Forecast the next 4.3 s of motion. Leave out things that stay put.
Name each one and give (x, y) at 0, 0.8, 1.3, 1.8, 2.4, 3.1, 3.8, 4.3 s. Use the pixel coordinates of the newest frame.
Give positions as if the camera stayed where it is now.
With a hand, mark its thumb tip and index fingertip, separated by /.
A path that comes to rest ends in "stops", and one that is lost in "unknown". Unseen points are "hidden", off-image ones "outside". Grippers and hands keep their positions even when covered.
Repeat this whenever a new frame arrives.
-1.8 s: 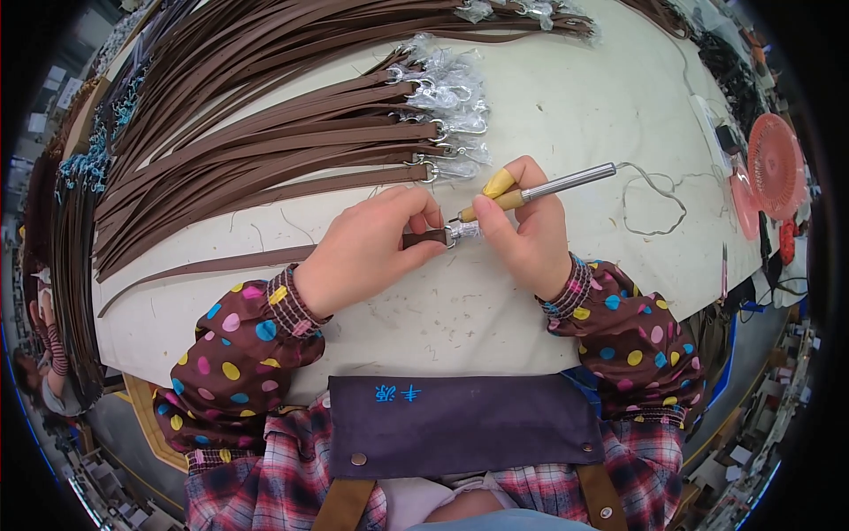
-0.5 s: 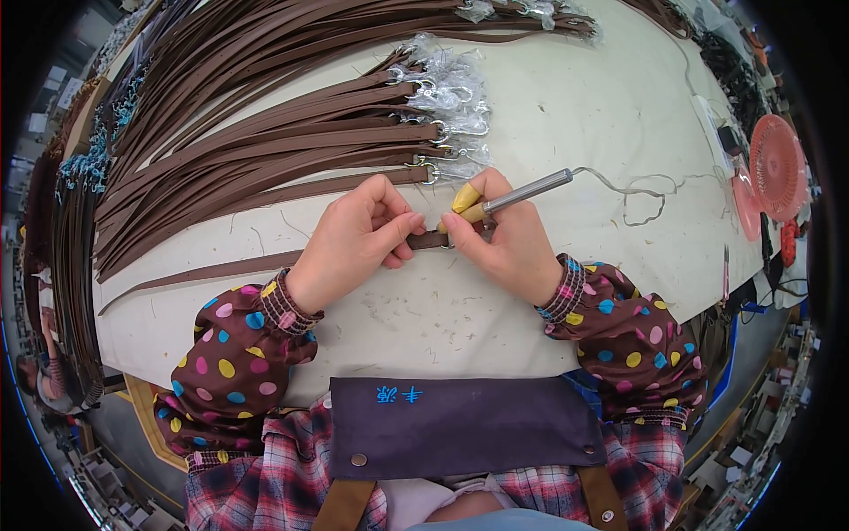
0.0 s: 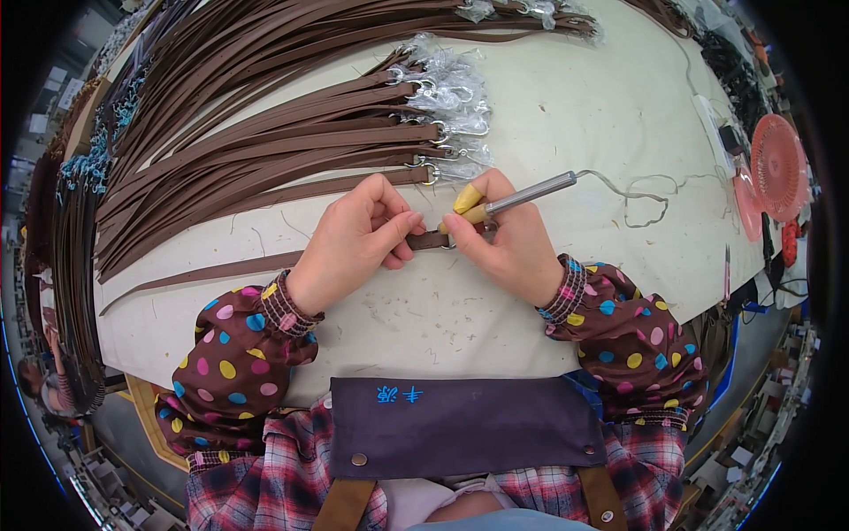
soldering iron with yellow and silver handle: (505, 203) (503, 201) (493, 245) (506, 242) (490, 235) (498, 233) (500, 251) (498, 244)
brown strap with metal clasp: (287, 259) (285, 259) (283, 262) (291, 300) stops
brown strap with metal clasp: (292, 192) (292, 192) (292, 192) (292, 192) (277, 246) (269, 236) (288, 243) (294, 240)
brown strap with metal clasp: hidden hidden hidden hidden hidden hidden (276, 176) (272, 205)
left hand: (415, 210)/(402, 220) (414, 210)/(400, 219) (412, 249)/(399, 230) (415, 276)/(410, 265) (396, 246)/(382, 226) (302, 220)/(289, 213) (330, 178)/(328, 163) (347, 219)/(342, 199)
right hand: (445, 221)/(467, 206) (443, 221)/(465, 204) (461, 240)/(456, 218) (465, 239)/(463, 217) (462, 231)/(455, 207) (471, 226)/(470, 212) (485, 244)/(470, 231) (484, 236)/(468, 222)

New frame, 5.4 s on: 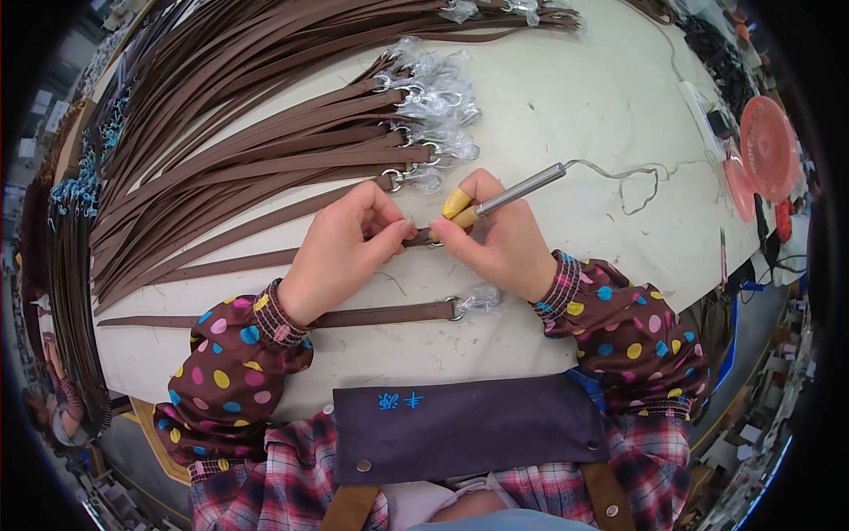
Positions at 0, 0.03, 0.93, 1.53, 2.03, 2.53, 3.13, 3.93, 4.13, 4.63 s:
soldering iron with yellow and silver handle: (495, 202) (495, 202) (492, 207) (498, 200) (496, 201) (491, 201) (496, 233) (501, 234) (519, 220) (502, 211)
left hand: (406, 225)/(391, 227) (405, 225)/(391, 227) (408, 223)/(392, 224) (402, 216)/(388, 219) (403, 214)/(387, 215) (403, 215)/(386, 216) (420, 249)/(397, 227) (391, 261)/(383, 243) (409, 258)/(400, 235) (407, 241)/(394, 241)
right hand: (433, 226)/(456, 211) (433, 226)/(455, 211) (433, 229)/(456, 212) (432, 221)/(459, 202) (431, 221)/(458, 203) (429, 222)/(456, 204) (460, 231)/(458, 211) (465, 230)/(458, 209) (465, 222)/(451, 198) (436, 232)/(455, 217)

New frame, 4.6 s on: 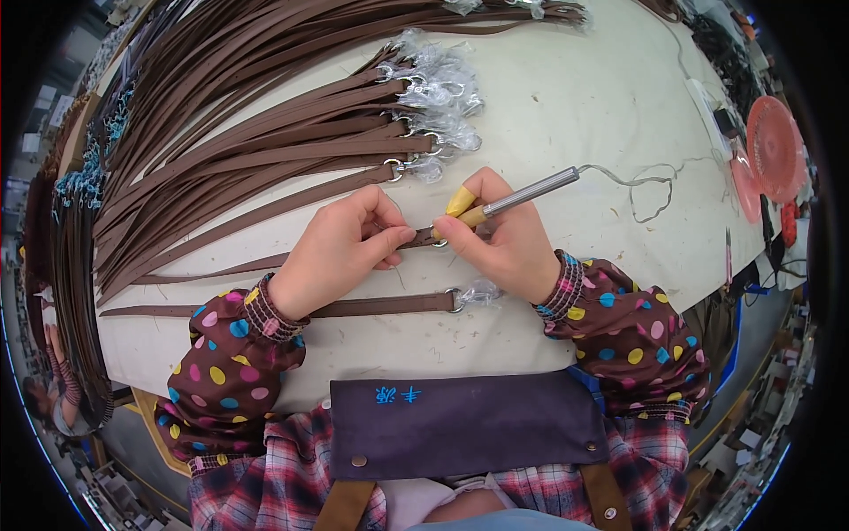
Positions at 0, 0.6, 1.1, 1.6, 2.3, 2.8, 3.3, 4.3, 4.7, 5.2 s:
soldering iron with yellow and silver handle: (504, 203) (500, 206) (497, 209) (504, 204) (497, 203) (495, 203) (493, 218) (489, 247) (485, 244) (487, 240)

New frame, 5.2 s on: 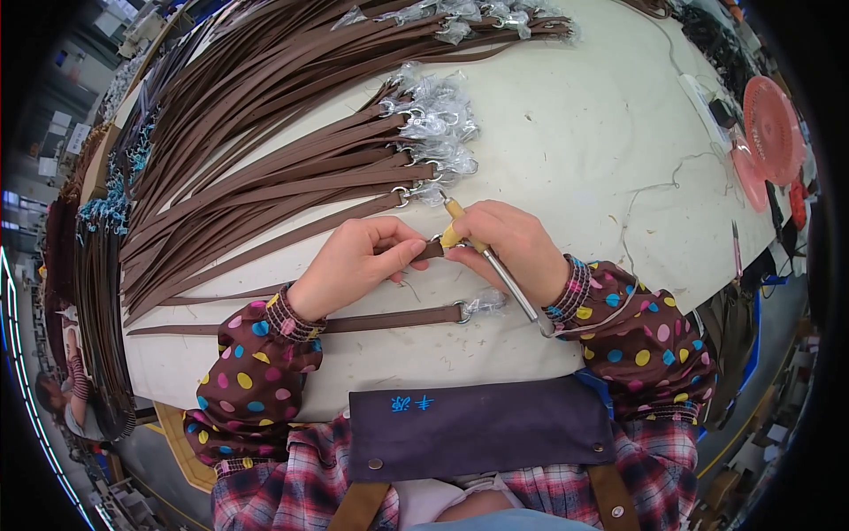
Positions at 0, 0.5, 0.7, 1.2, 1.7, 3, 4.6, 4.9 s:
soldering iron with yellow and silver handle: (490, 256) (491, 252) (496, 254) (514, 250) (484, 253) (490, 270) (472, 251) (480, 253)
brown strap with metal clasp: (292, 285) (290, 285) (290, 285) (304, 328) (321, 330) (314, 307) (320, 326) (320, 326)
brown strap with metal clasp: (285, 239) (285, 239) (285, 239) (285, 239) (286, 276) (296, 265) (285, 273) (293, 296)
left hand: (420, 246)/(421, 253) (422, 250)/(426, 246) (418, 243)/(425, 244) (393, 299)/(393, 280) (395, 254)/(391, 238) (420, 269)/(424, 270) (396, 253)/(392, 234) (396, 267)/(395, 260)
right hand: (455, 256)/(456, 237) (455, 252)/(455, 235) (455, 252)/(455, 228) (468, 245)/(464, 232) (456, 258)/(446, 229) (459, 282)/(454, 257) (447, 252)/(435, 230) (459, 258)/(447, 240)

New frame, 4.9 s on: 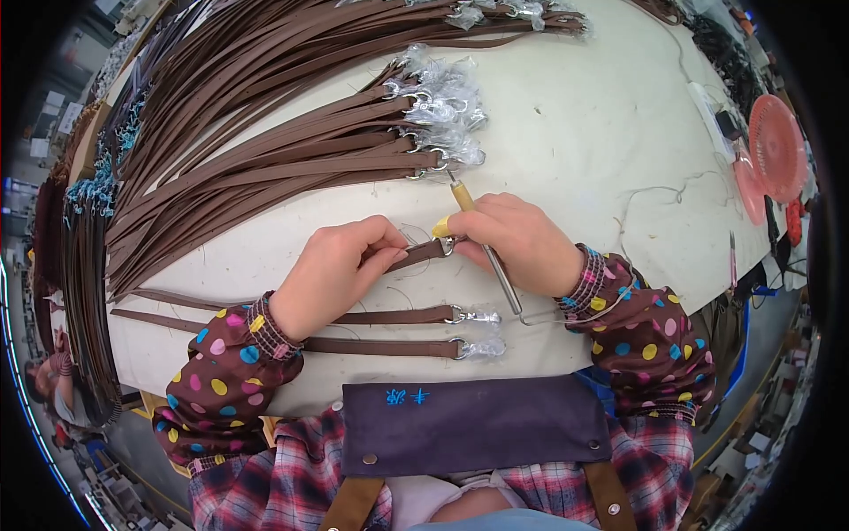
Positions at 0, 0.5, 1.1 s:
soldering iron with yellow and silver handle: (487, 246) (504, 234) (511, 250)
brown strap with metal clasp: (285, 285) (296, 263) (272, 265)
left hand: (397, 257)/(396, 250) (424, 260)/(415, 235) (333, 223)/(322, 216)
right hand: (464, 250)/(453, 231) (473, 232)/(455, 195) (464, 244)/(459, 226)

